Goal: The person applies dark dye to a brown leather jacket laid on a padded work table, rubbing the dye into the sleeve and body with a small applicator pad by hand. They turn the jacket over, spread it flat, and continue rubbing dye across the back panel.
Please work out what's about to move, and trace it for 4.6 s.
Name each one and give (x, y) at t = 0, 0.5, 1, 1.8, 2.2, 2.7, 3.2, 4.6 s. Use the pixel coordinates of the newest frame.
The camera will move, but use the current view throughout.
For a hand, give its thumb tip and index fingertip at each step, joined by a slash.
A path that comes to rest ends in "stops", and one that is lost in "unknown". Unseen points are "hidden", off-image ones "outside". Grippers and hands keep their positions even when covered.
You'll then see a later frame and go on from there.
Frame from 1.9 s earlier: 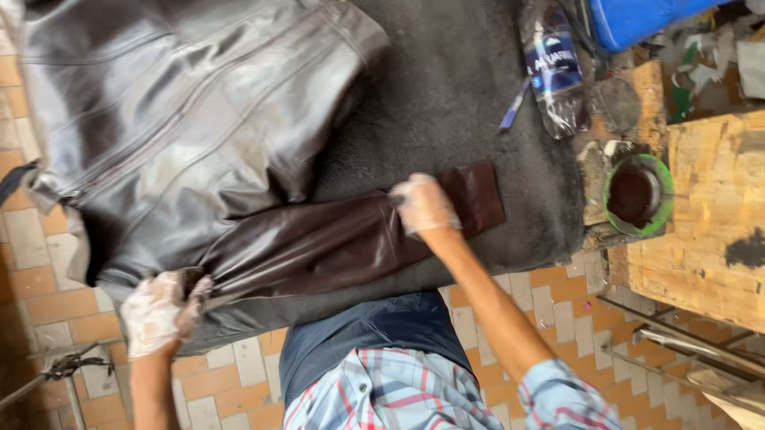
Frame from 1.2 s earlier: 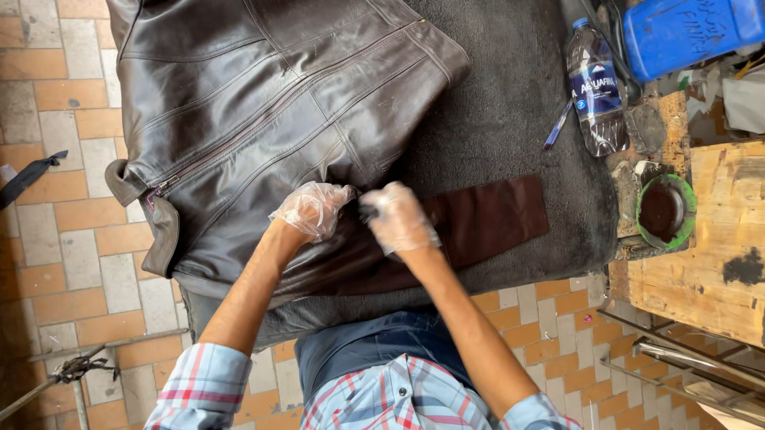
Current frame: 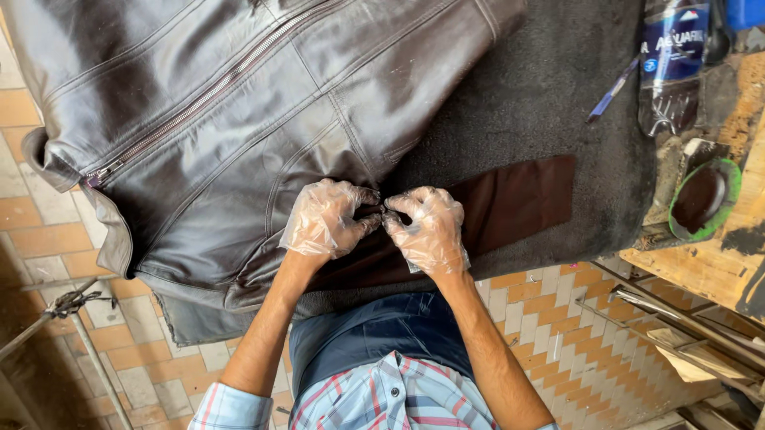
brown leather jacket: (251, 131) (252, 136) (252, 130) (260, 128) (259, 128) (259, 128) (259, 128) (267, 115)
small dark sponge applicator pad: (400, 217) (428, 232) (436, 228) (426, 248) (402, 284) (394, 286) (504, 164) (379, 188)
left hand: (377, 222)/(371, 199) (370, 222)/(363, 204) (362, 221)/(352, 197) (339, 234)/(334, 209) (384, 269)/(386, 257) (180, 273)/(157, 267) (157, 299)/(136, 288) (262, 270)/(256, 244)
right hand: (389, 220)/(392, 204) (439, 196)/(443, 188) (418, 242)/(438, 212) (466, 256)/(445, 223) (433, 279)/(414, 245) (419, 289)/(402, 253) (511, 168)/(508, 132) (380, 196)/(374, 182)

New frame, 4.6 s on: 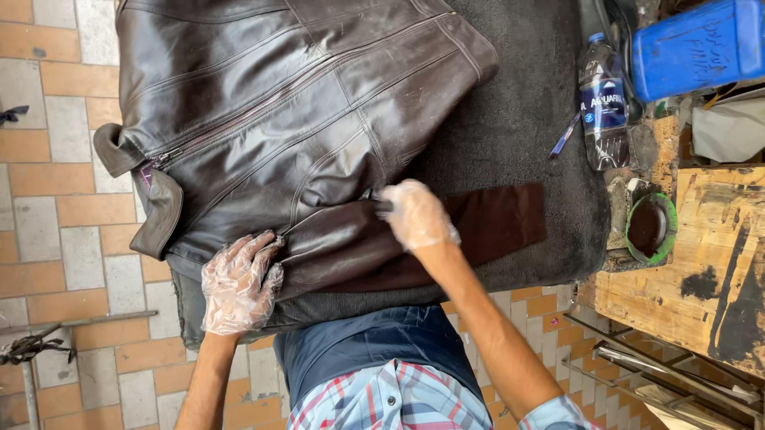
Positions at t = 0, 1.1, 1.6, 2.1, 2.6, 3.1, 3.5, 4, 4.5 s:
brown leather jacket: (299, 137) (307, 155) (323, 140) (316, 145) (279, 137) (277, 137) (278, 144) (305, 146) (295, 136)
small dark sponge applicator pad: (385, 205) hidden (401, 257) (457, 267) (471, 269) (445, 241) (463, 231) (484, 219) (507, 207)
left hand: (279, 271)/(278, 246) (221, 299)/(235, 262) (246, 214)/(243, 205) (242, 209)/(240, 202) (226, 212)/(224, 208) (209, 292)/(210, 279) (229, 297)/(222, 270) (208, 282)/(219, 274) (221, 286)/(213, 271)
right hand: (386, 212)/(381, 201) (354, 242)/(346, 236) (396, 256)/(389, 241) (465, 269)/(456, 257) (474, 277)/(468, 263) (452, 245)/(446, 232) (367, 237)/(355, 225) (302, 248)/(295, 244) (510, 207)/(498, 174)

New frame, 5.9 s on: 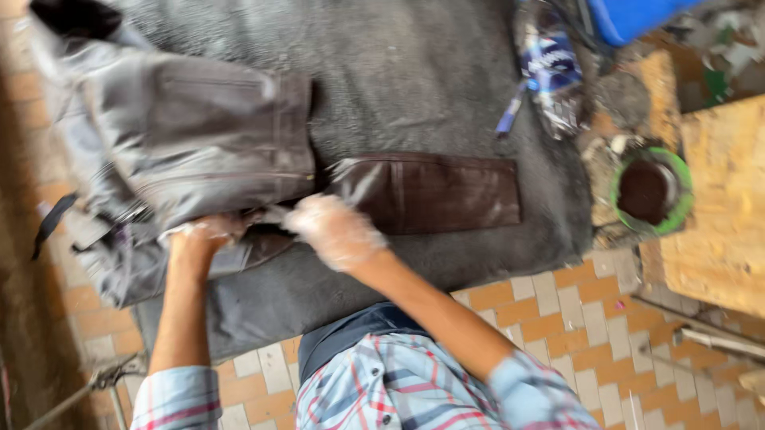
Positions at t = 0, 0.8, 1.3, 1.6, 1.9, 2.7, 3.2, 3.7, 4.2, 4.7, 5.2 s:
brown leather jacket: (203, 161) (222, 166) (226, 167) (231, 164) (232, 168) (235, 164) (229, 165) (229, 165) (221, 165) (232, 164) (224, 176)
small dark sponge applicator pad: hidden hidden (493, 236) (503, 232) (514, 204) (508, 225) (527, 211) hidden hidden hidden hidden
left hand: (238, 205)/(225, 210) (244, 209)/(225, 209) (247, 206)/(224, 205) (248, 206)/(223, 203) (249, 207)/(221, 203) (258, 242)/(216, 238) (344, 277)/(334, 257) (469, 269)/(449, 265) (501, 254)/(483, 240) (501, 207)/(467, 199) (435, 226)/(426, 218)
right hand: (306, 231)/(299, 225) (458, 208)/(447, 205) (503, 237)/(491, 231) (523, 237)/(517, 223) (525, 218)/(520, 202) (524, 236)/(509, 227) (529, 224)/(529, 199) (544, 208)/(556, 185) (520, 168)/(503, 170) (476, 182)/(476, 169) (481, 196)/(474, 183)

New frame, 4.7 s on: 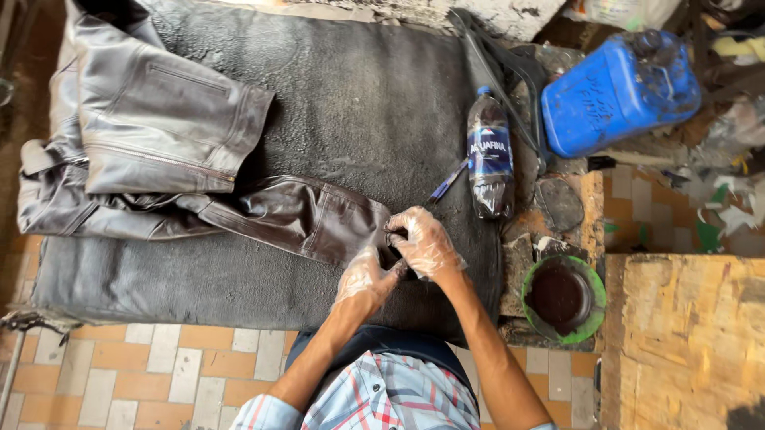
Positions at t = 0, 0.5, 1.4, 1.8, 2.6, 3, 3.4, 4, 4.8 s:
left hand: (404, 266)/(381, 251) (342, 265)/(339, 257) (315, 285)/(315, 276) (325, 294)/(325, 281) (335, 263)/(342, 262) (310, 245)/(329, 241) (320, 252)/(334, 265) (313, 250)/(323, 253) (342, 256)/(371, 253)
right hand: (392, 237)/(394, 225) (392, 252)/(390, 238) (390, 297)/(376, 298) (373, 271)/(368, 268) (398, 261)/(389, 257) (411, 258)/(394, 249) (379, 283)/(376, 275) (442, 285)/(453, 269) (456, 277)/(475, 256)

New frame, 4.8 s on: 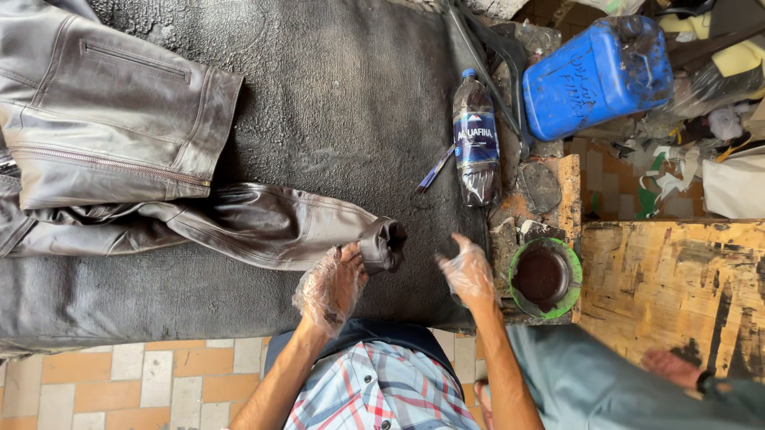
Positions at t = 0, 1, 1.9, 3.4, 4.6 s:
brown leather jacket: (119, 143) (119, 146) (117, 150) (100, 133) (76, 125)
small dark sponge applicator pad: (443, 259) (400, 241) (394, 260) (306, 265) (338, 215)
left hand: (331, 253)/(359, 245) (329, 240)/(371, 219) (319, 262)/(352, 268) (176, 240)/(217, 233) (212, 255)/(211, 182)
right hand: (442, 262)/(459, 241) (401, 255)/(407, 237) (401, 251)/(378, 257) (329, 271)/(309, 259) (322, 235)/(348, 200)

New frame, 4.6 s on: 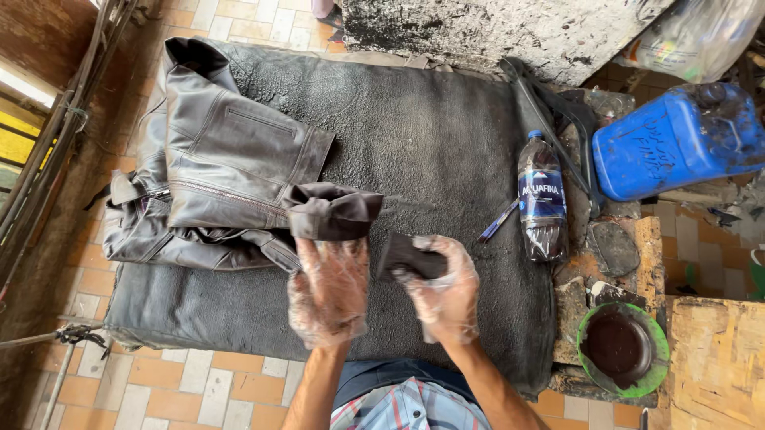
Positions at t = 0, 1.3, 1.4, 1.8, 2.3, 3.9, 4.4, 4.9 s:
brown leather jacket: (227, 173) (222, 174) (225, 172) (218, 168) (217, 175) (234, 181) (246, 177) (137, 143)
small dark sponge applicator pad: (411, 258) (401, 281) (398, 277) (329, 258) (354, 229) (494, 304) (515, 311) (534, 318)
left hand: (306, 281)/(310, 221) (259, 224)/(251, 214) (251, 225)/(249, 218) (301, 234)/(309, 225) (284, 262)/(297, 246) (233, 293)/(247, 286) (157, 238)/(159, 253) unknown
right hand: (396, 275)/(421, 245) (395, 288)/(403, 264) (392, 284)/(396, 260) (335, 266)/(323, 250) (375, 240)/(348, 234) (492, 308)/(500, 292) (509, 290)/(515, 287) (532, 291)/(509, 308)

